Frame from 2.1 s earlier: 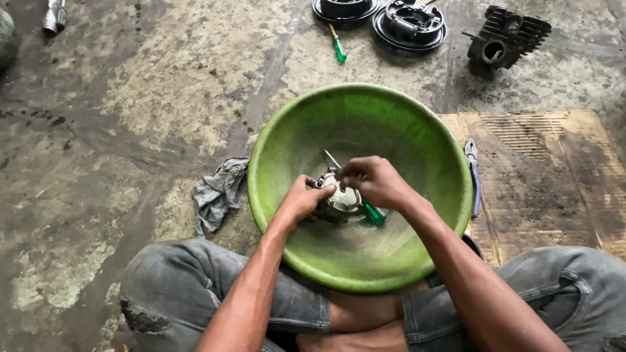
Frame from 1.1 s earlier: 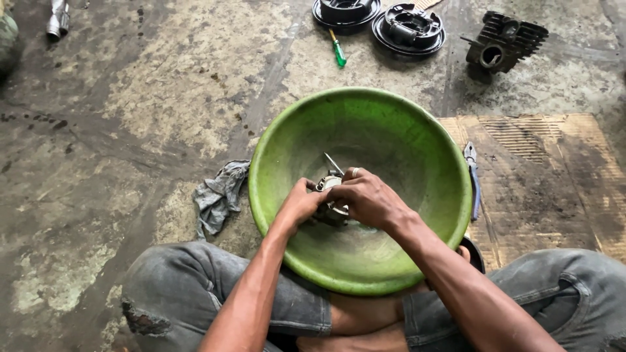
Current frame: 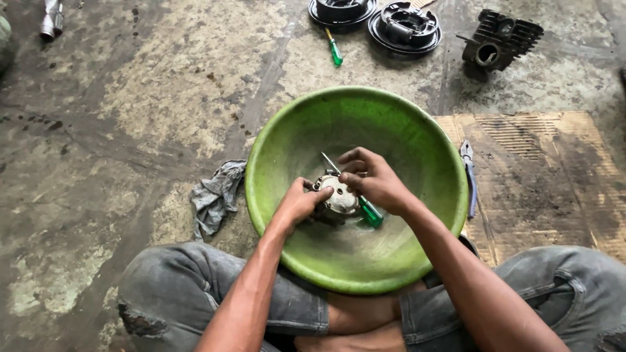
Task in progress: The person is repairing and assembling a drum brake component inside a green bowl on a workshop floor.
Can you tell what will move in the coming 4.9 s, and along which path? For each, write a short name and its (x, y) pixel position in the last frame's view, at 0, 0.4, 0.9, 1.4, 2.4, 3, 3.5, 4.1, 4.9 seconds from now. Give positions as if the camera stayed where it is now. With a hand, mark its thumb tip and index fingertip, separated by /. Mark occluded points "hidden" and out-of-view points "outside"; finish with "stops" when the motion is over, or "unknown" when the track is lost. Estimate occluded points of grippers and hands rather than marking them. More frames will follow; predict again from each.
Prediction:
thin metal hex key: hidden hidden hidden (334, 175) hidden hidden hidden (334, 198) (327, 215)
left hand: (331, 189)/(315, 187) (331, 189)/(314, 186) (331, 191)/(315, 187) (330, 189)/(314, 187) (330, 192)/(314, 187) (329, 189)/(309, 191) (329, 205)/(320, 197) (325, 198)/(318, 177) (333, 202)/(315, 182)
right hand: (342, 177)/(341, 164) (348, 186)/(345, 178) (346, 200)/(335, 194) (340, 201)/(330, 198) (340, 202)/(336, 196) (333, 237)/(320, 226) (331, 173)/(330, 164) (342, 195)/(354, 187) (335, 216)/(326, 199)

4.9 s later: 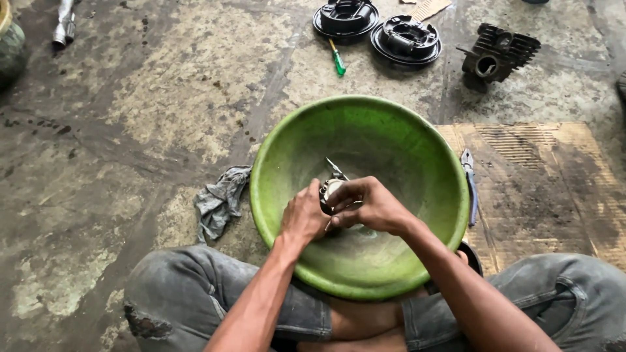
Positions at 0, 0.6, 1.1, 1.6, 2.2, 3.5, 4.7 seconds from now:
thin metal hex key: (330, 223) (337, 211) (342, 202) hidden hidden (341, 207) (317, 162)
left hand: (335, 210)/(318, 190) (355, 223)/(314, 184) (354, 217)/(313, 191) (347, 213)/(316, 195) (347, 211)/(317, 198) (352, 218)/(313, 185) (358, 222)/(324, 184)
right hand: (338, 223)/(329, 207) (336, 183)/(333, 174) (350, 198)/(372, 197) (339, 205)/(356, 227) (344, 227)/(336, 208) (336, 195)/(330, 190) (332, 172)/(326, 165)

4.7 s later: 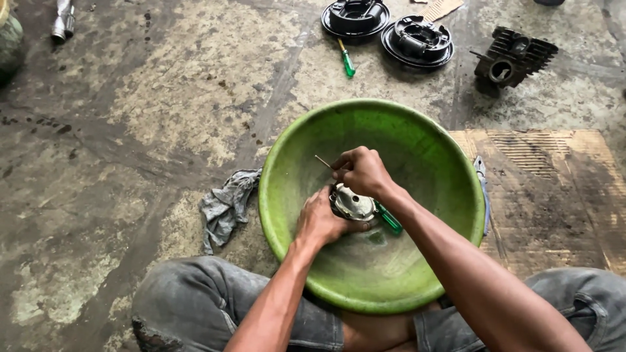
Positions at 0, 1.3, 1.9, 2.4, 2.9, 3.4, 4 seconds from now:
round silver metal component: (353, 202) (349, 204) (345, 204) (340, 204) (352, 204) stops
thin metal hex key: (325, 163) (334, 178) (318, 176) (318, 168) (327, 173) hidden hidden
right hand: (340, 175)/(334, 167) (344, 181)/(338, 174) (336, 178)/(332, 172) (334, 177)/(334, 173) (348, 174)/(311, 162) (373, 195)/(351, 195) (366, 179)/(348, 167)

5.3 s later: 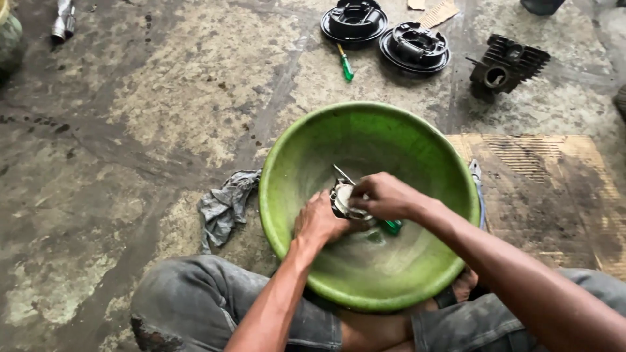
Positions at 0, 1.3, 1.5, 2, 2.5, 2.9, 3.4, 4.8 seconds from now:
thin metal hex key: hidden (356, 182) (354, 188) (338, 187) (321, 186) (345, 176) (317, 174) hidden
left hand: (367, 225)/(333, 196) (370, 228)/(331, 193) (366, 228)/(333, 194) (369, 228)/(339, 189) (367, 228)/(346, 188) (369, 227)/(337, 191) (365, 225)/(336, 192) (365, 228)/(341, 208)
right hand: (353, 204)/(353, 200) (362, 193)/(368, 178) (361, 198)/(357, 178) (329, 167)/(320, 161) (347, 192)/(336, 183) (354, 179)/(339, 170) (334, 179)/(319, 171) (341, 211)/(333, 206)

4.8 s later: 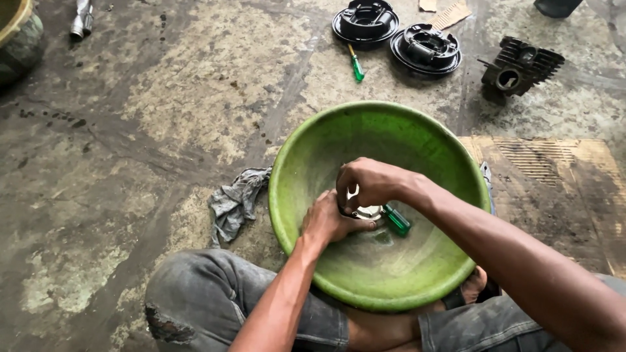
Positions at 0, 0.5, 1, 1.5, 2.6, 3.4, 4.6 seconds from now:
thin metal hex key: hidden hidden hidden (400, 190) (395, 200) (394, 201) hidden
left hand: (373, 227)/(350, 207) (373, 226)/(344, 197) (375, 229)/(339, 177) stops
right hand: (350, 210)/(342, 204) (328, 166)/(323, 158) (361, 192)/(367, 194) (411, 198)/(408, 196) (412, 196)/(402, 200) (400, 206)/(398, 204) (371, 189)/(368, 163)

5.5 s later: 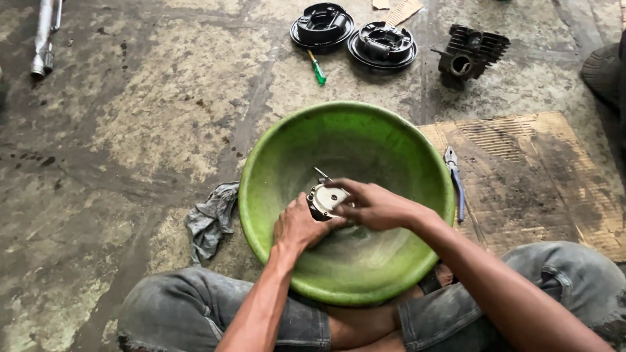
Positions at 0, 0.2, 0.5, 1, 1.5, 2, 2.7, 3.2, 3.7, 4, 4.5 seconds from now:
thin metal hex key: (319, 188) (325, 190) (333, 193) (346, 198) (357, 202) (352, 209) (356, 199) (355, 202) (354, 205) (355, 202) hidden
left hand: (343, 222)/(305, 198) (344, 222)/(305, 196) (347, 222)/(313, 204) (348, 224)/(314, 202) (345, 223)/(314, 185) (344, 220)/(316, 192) (341, 219)/(313, 187) (341, 220)/(315, 188) (340, 222)/(316, 188) (341, 220)/(315, 187) (338, 218)/(306, 185)
right hand: (337, 209)/(326, 182) (354, 194)/(358, 173) (339, 187)/(344, 157) (346, 189)/(355, 166) (361, 206)/(364, 196) (355, 206)/(360, 229) (365, 204)/(360, 198) (365, 201)/(357, 201) (367, 203)/(355, 202) (370, 205)/(356, 201) (357, 207)/(354, 209)

